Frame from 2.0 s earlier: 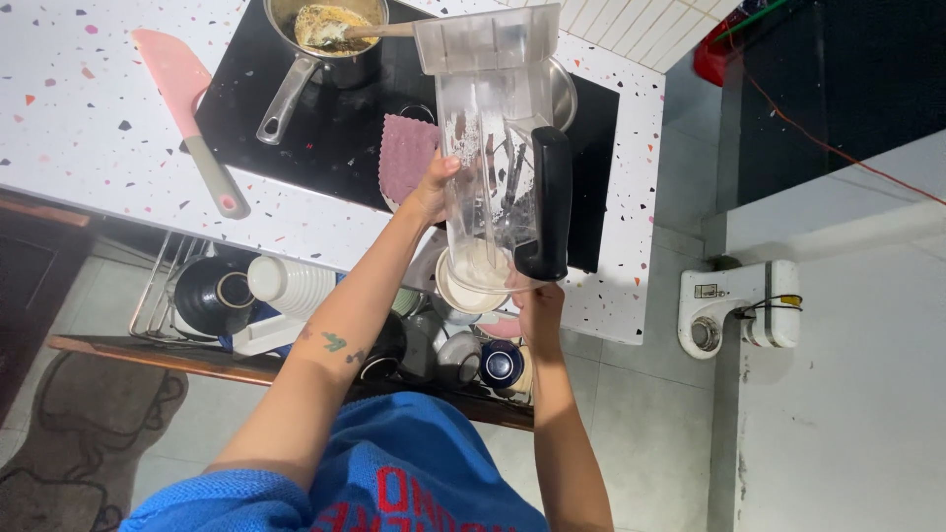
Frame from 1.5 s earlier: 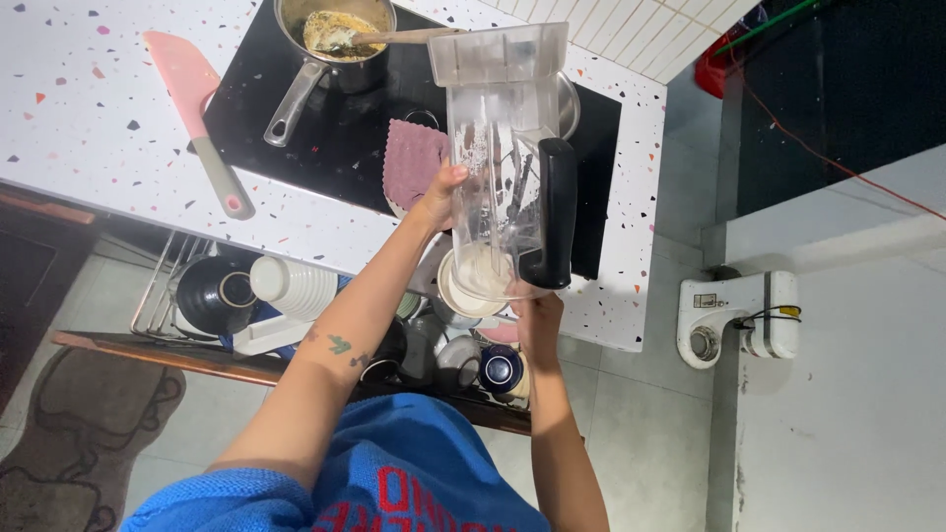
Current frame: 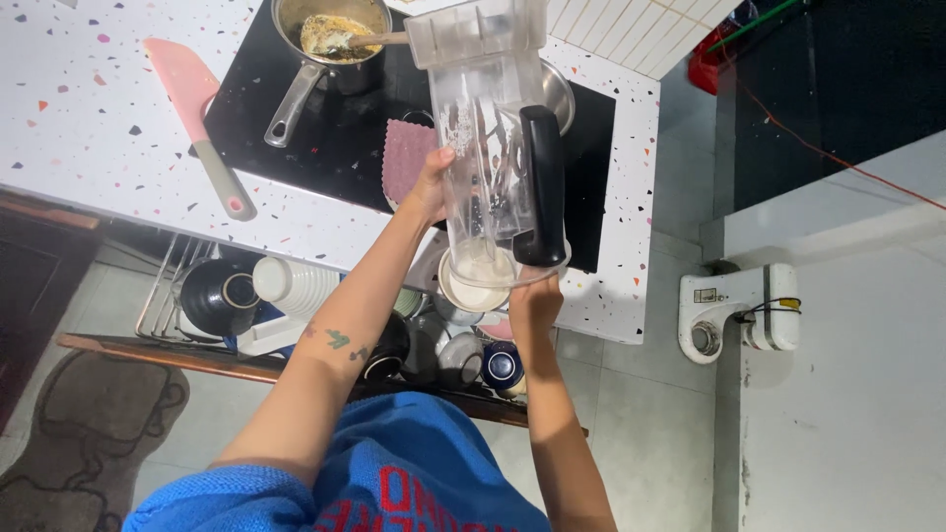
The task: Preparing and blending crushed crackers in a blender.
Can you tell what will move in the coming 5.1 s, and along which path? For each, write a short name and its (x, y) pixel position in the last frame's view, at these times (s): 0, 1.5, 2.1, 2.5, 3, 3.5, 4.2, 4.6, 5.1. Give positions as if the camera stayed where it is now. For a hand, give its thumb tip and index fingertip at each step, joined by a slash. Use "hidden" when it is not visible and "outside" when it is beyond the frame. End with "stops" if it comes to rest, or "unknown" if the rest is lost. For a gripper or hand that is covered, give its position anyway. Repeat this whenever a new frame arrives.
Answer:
clear blender jar with black handle: (492, 148) (526, 196) (518, 176) (520, 182) (499, 150) (497, 154) (491, 151) (488, 164) (479, 164)
large metal spoon: (510, 207) (529, 256) (525, 241) (525, 249) (541, 312) (610, 323) (499, 184) hidden hidden
left hand: (446, 150)/(487, 136) (482, 203)/(505, 148) (471, 188)/(503, 152) (473, 192)/(504, 155) (442, 143)/(498, 141) (413, 113)/(502, 121) (416, 123)/(495, 124) (415, 124)/(461, 138) (411, 140)/(472, 142)
right hand: (523, 267)/(525, 262) (523, 319)/(519, 310) (523, 320)/(523, 311) (526, 329)/(529, 319) (566, 344)/(563, 334) (636, 380)/(632, 366) (505, 209)/(502, 178) (477, 144)/(482, 126) (447, 164)/(446, 159)

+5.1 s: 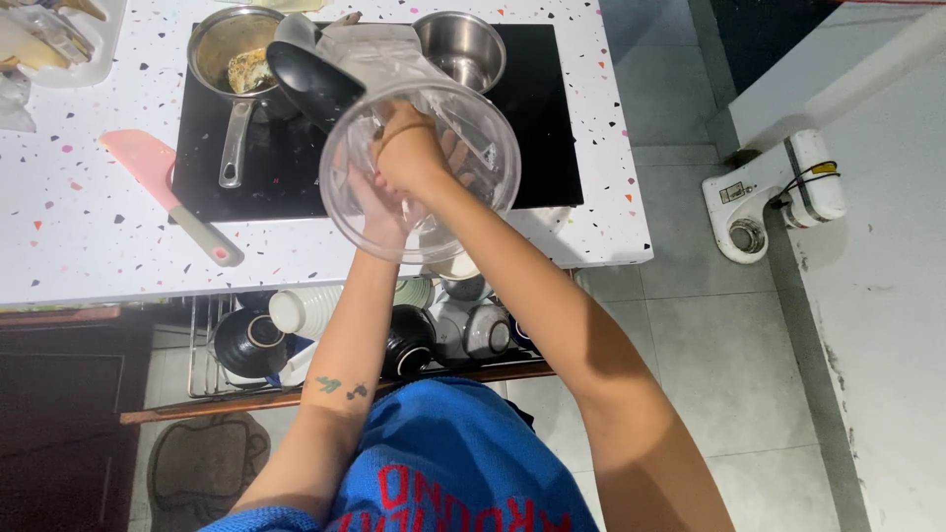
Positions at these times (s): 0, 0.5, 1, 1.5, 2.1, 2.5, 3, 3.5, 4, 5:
clear blender jar with black handle: (408, 140) (410, 139) (437, 150) (433, 149) (397, 141) (427, 156) (421, 156) (413, 151) (412, 154) (453, 161)
large metal spoon: hidden hidden hidden hidden (396, 177) (416, 200) hidden hidden hidden hidden
left hand: (335, 141)/(393, 122) (338, 140)/(415, 119) (341, 139)/(426, 120) (342, 136)/(420, 114) (317, 128)/(398, 117) (343, 133)/(414, 116) (348, 148)/(424, 144) (356, 155)/(401, 144) (344, 163)/(407, 146) (374, 142)/(451, 143)
right hand: (381, 152)/(380, 148) (414, 130)/(417, 110) (413, 137)/(420, 138) (412, 130)/(416, 130) (452, 223)/(441, 210) (459, 246)/(449, 226) (448, 215)/(428, 200) (406, 188)/(406, 182) (408, 167)/(411, 154) (456, 195)/(457, 196)

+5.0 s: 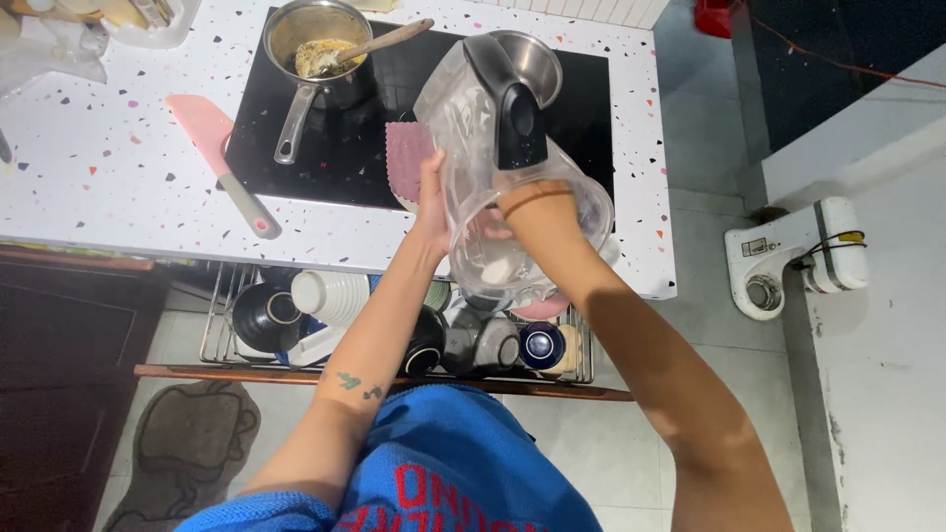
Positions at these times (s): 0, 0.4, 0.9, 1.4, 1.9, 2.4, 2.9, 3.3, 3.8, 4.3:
clear blender jar with black handle: (503, 174) (474, 143) (505, 157) (514, 165) (494, 163) (498, 160) (493, 153) (491, 153) (482, 149) (474, 148)
large metal spoon: hidden (660, 305) (617, 159) (624, 157) (680, 205) (546, 210) (541, 202) (534, 196) (570, 233) (528, 255)
left hand: (433, 146)/(502, 158) (438, 148)/(466, 142) (496, 195)/(442, 108) (495, 186)/(467, 110) (486, 171)/(456, 114) (492, 165)/(458, 109) (484, 160)/(453, 110) (479, 154)/(452, 108) (457, 141)/(438, 109) (429, 121)/(433, 95)
right hand: (501, 207)/(501, 209) (713, 344)/(686, 328) (584, 208)/(587, 190) (579, 210)/(594, 202) (597, 256)/(597, 232) (550, 277)/(534, 259) (544, 271)/(529, 258) (538, 256)/(522, 245) (556, 299)/(543, 290) (534, 314)/(526, 305)

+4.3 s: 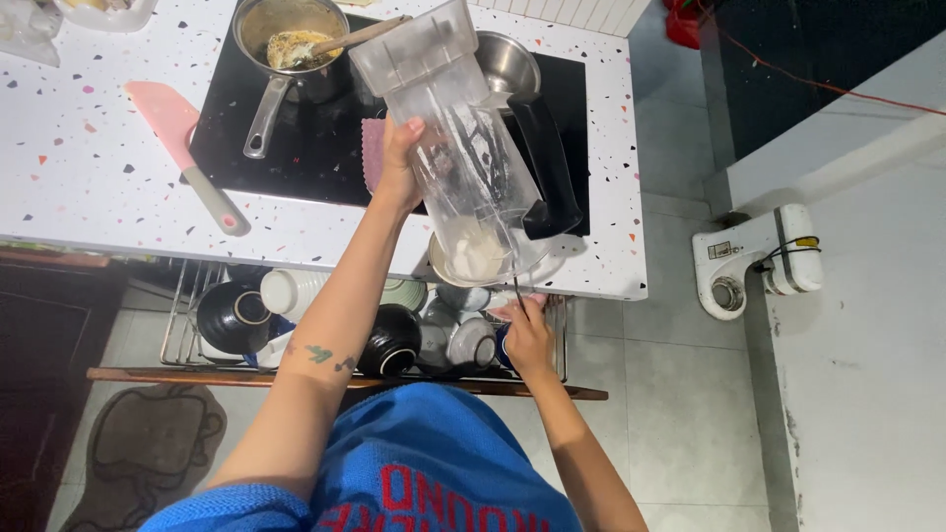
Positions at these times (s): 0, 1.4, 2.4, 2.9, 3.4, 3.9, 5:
clear blender jar with black handle: (458, 151) (411, 169) (441, 263) (252, 271) (63, 114) (19, 103) hidden
large metal spoon: (510, 259) (712, 259) (350, 22) outside outside outside hidden
left hand: (414, 122)/(417, 95) (359, 141)/(436, 132) (318, 230)/(424, 212) (105, 296)/(226, 252) outside/(55, 306) (75, 423)/(131, 409) (540, 309)/(539, 293)
right hand: (515, 318)/(508, 309) (652, 303)/(634, 301) (397, 145)/(366, 62) (68, 188)/(33, 166) (55, 73)/(62, 83) (37, 53)/(52, 48) (650, 319)/(647, 311)

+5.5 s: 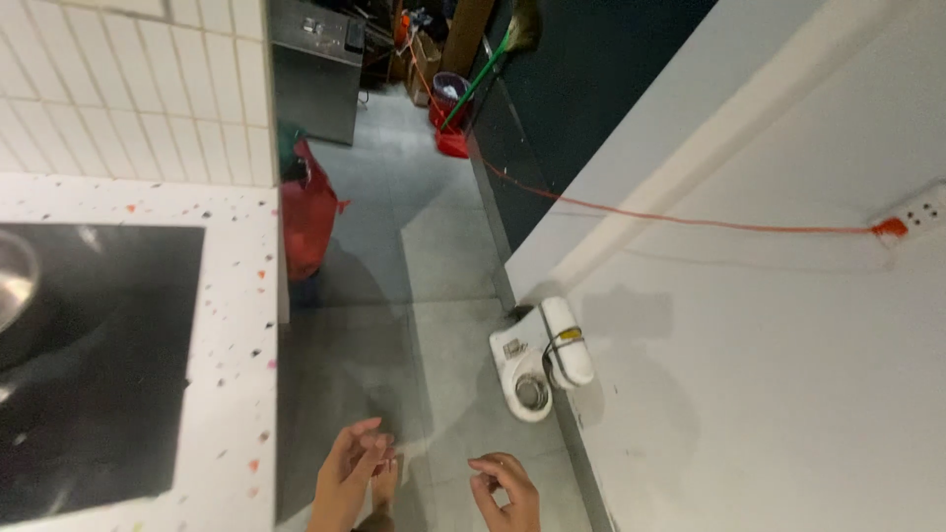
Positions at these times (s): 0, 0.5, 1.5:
left hand: (379, 437)/(382, 422) (482, 229)/(477, 217) outside
right hand: (484, 475)/(482, 466) (569, 342)/(569, 338) (504, 45)/(499, 43)

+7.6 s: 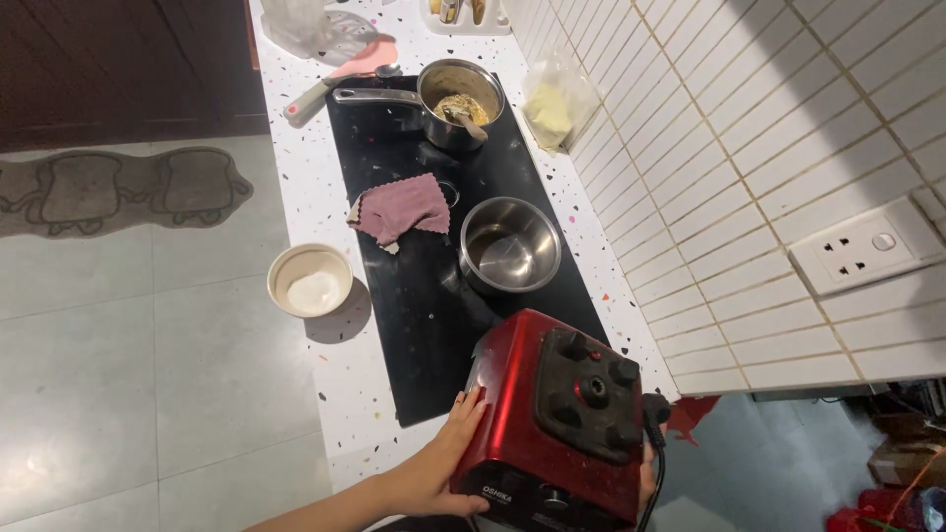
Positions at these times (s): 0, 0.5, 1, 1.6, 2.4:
red blender base: (554, 421) (543, 364) (534, 330) (527, 326) (560, 349)
black power plug with cord: hidden hidden hidden (617, 333) (729, 325)
left hand: (483, 512)/(482, 404) (472, 447)/(472, 356) (464, 399)/(463, 312) (455, 387)/(453, 305) (723, 356)/(715, 291)

